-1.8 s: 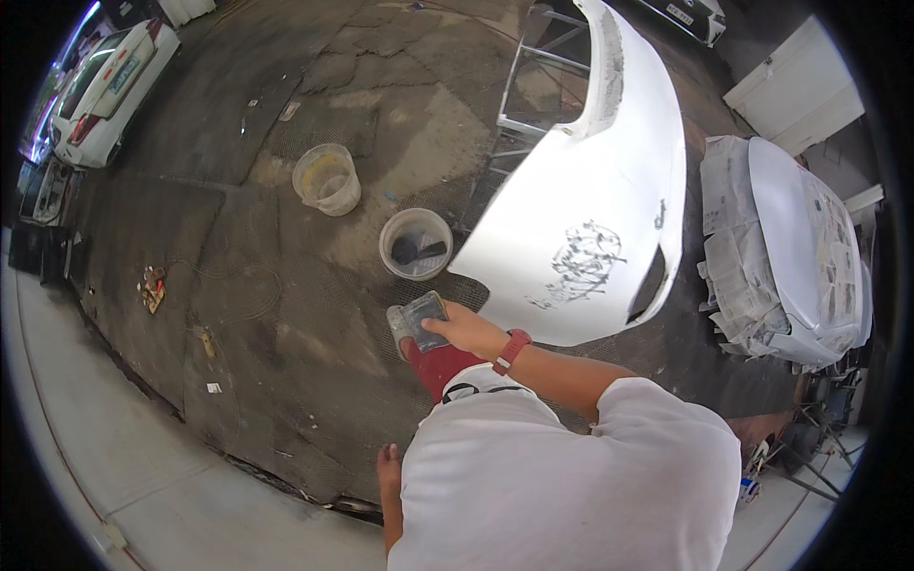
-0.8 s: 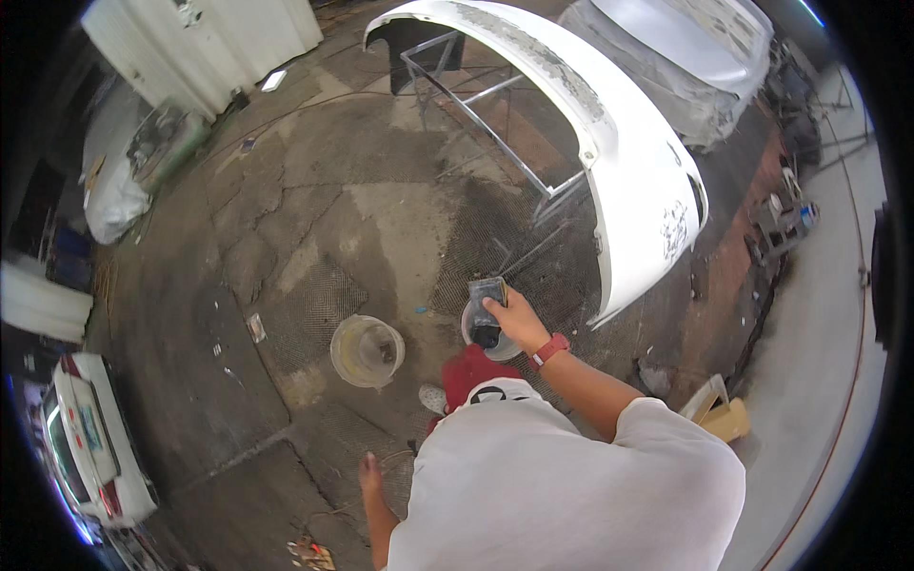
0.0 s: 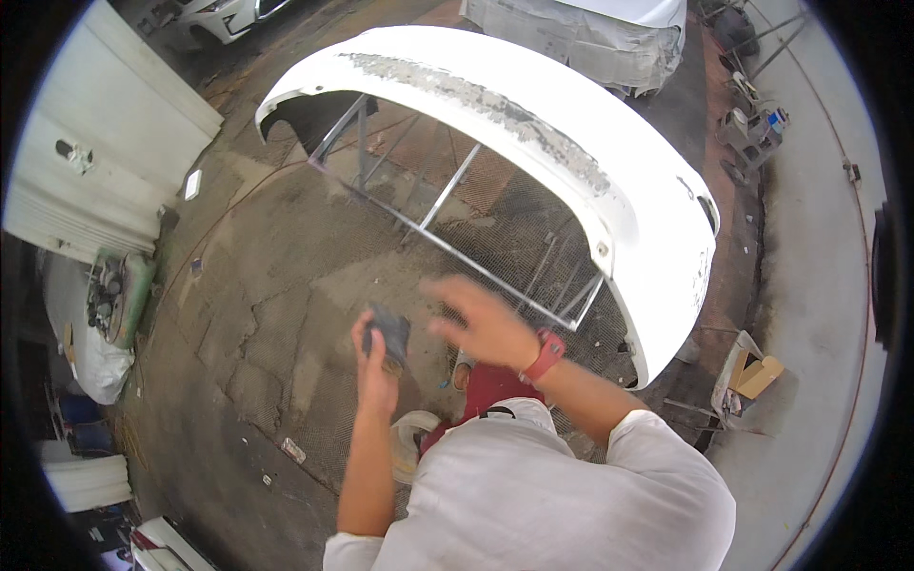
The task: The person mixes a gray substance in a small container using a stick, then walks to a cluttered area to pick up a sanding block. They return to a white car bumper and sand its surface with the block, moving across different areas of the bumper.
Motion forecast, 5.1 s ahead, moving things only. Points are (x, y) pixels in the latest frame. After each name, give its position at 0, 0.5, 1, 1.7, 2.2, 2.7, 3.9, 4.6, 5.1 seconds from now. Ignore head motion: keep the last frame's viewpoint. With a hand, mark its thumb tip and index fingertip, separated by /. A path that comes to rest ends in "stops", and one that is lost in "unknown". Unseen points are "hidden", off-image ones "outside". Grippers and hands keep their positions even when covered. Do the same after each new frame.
dark gray sanding block: (387, 337) (487, 75) (462, 81) (410, 79) (405, 76) (344, 65) (455, 84) (503, 131) (438, 75)
left hand: (374, 329)/(371, 310) (500, 91)/(504, 71) (479, 99)/(480, 71) (438, 75)/(408, 65) (422, 61)/(398, 70) (358, 50)/(334, 61) (480, 99)/(474, 73) (384, 66)/(408, 62) (454, 34)/(468, 21)
right hand: (437, 328)/(429, 287) (614, 146)/(623, 135) (555, 63)/(570, 63) (509, 79)/(529, 75) (515, 84)/(529, 77) (504, 80)/(515, 72) (611, 170)/(610, 153) (507, 129)/(536, 124) (428, 65)/(462, 73)

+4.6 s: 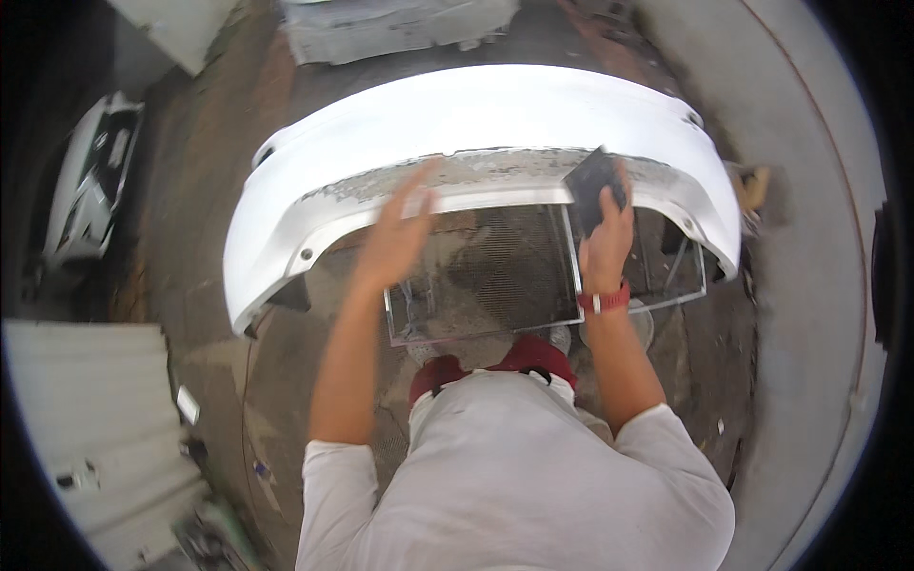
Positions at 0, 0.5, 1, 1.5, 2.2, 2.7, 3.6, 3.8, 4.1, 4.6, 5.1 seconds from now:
dark gray sanding block: (594, 188) (462, 153) (564, 163) (671, 176) (702, 184) (677, 164) (655, 170) (714, 186) (609, 144) (536, 136) (535, 125)
left hand: (438, 191)/(436, 162) (435, 88)/(431, 62) (438, 113)/(438, 79) (441, 121)/(446, 113) (441, 118)/(444, 111) (432, 116)/(434, 110) (436, 120)/(439, 113) (442, 120)/(448, 113) (446, 123)/(448, 117) (449, 124)/(446, 120) (440, 124)/(440, 119)
right hand: (608, 188)/(615, 162) (434, 146)/(494, 137) (544, 147)/(585, 168) (665, 159)/(678, 182) (692, 159)/(713, 180) (673, 153)/(684, 152) (647, 154)/(666, 176) (702, 172)/(720, 187) (596, 157)/(608, 131) (514, 146)/(516, 131) (517, 133)/(522, 123)

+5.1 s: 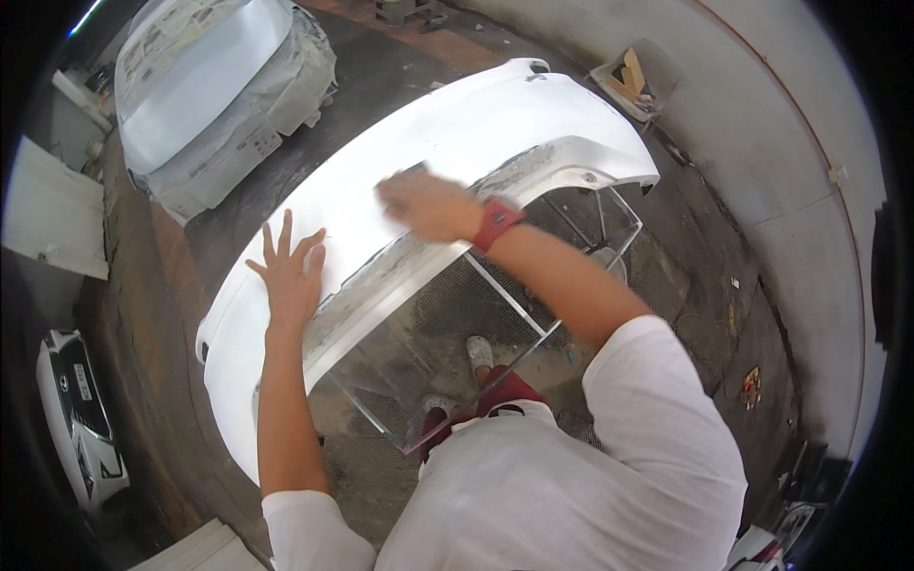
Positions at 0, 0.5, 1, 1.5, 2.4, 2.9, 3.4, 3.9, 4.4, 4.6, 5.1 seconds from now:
dark gray sanding block: (404, 188) (542, 140) (600, 143) (500, 182) (526, 151) (391, 269) (387, 277) (370, 265) (384, 261) (377, 348) (405, 251)
left hand: (323, 248)/(322, 239) (319, 247)/(319, 236) (324, 242)/(326, 231) (324, 246)/(322, 235) (321, 246)/(319, 234) (327, 242)/(324, 231) (334, 238)/(330, 227) (318, 228)/(303, 208) (399, 336)/(360, 312) (380, 373)/(338, 337) (417, 217)/(381, 260)
right hand: (393, 208)/(393, 194) (525, 142)/(528, 123) (568, 130)/(593, 130) (484, 177)/(509, 170) (505, 155)/(536, 153) (374, 278)/(418, 245) (374, 293)/(403, 251) (369, 295)/(340, 261) (398, 288)/(357, 261) (393, 331)/(354, 310) (375, 185)/(362, 172)

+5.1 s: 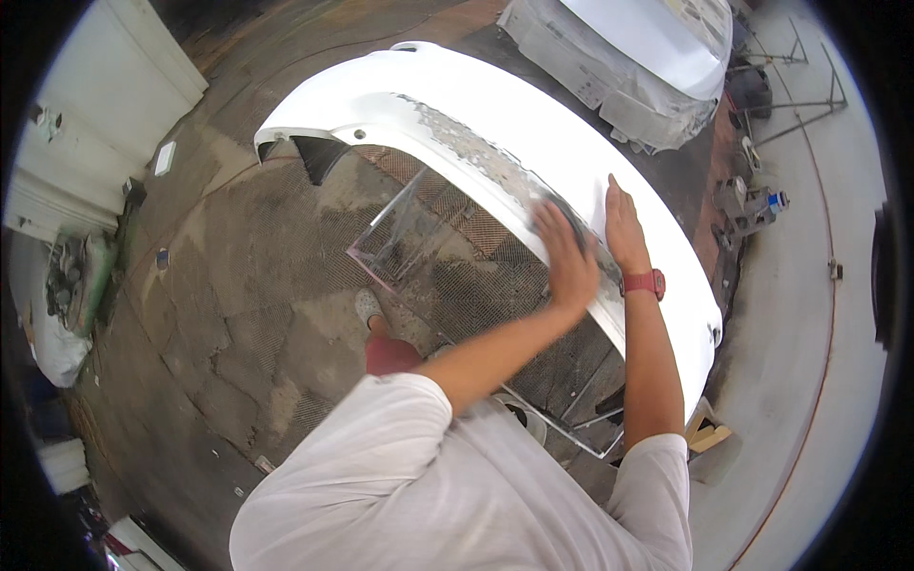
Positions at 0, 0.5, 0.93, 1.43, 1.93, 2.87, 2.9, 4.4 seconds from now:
dark gray sanding block: (558, 224) (491, 154) (501, 129) (432, 98) (305, 113) (376, 145) (391, 144) (330, 80)
left hand: (592, 231)/(546, 203) (501, 135)/(459, 133) (514, 131)/(484, 99) (461, 104)/(443, 83) (307, 118)/(320, 94) (264, 119)/(277, 108) (262, 115)/(273, 107) (303, 135)/(309, 162)
right hand: (611, 189)/(612, 178) (605, 203)/(615, 188) (615, 208)/(620, 194) (623, 203)/(626, 189) (584, 220)/(608, 210) (367, 132)/(417, 131) (381, 133)/(429, 134) (323, 96)/(324, 82)

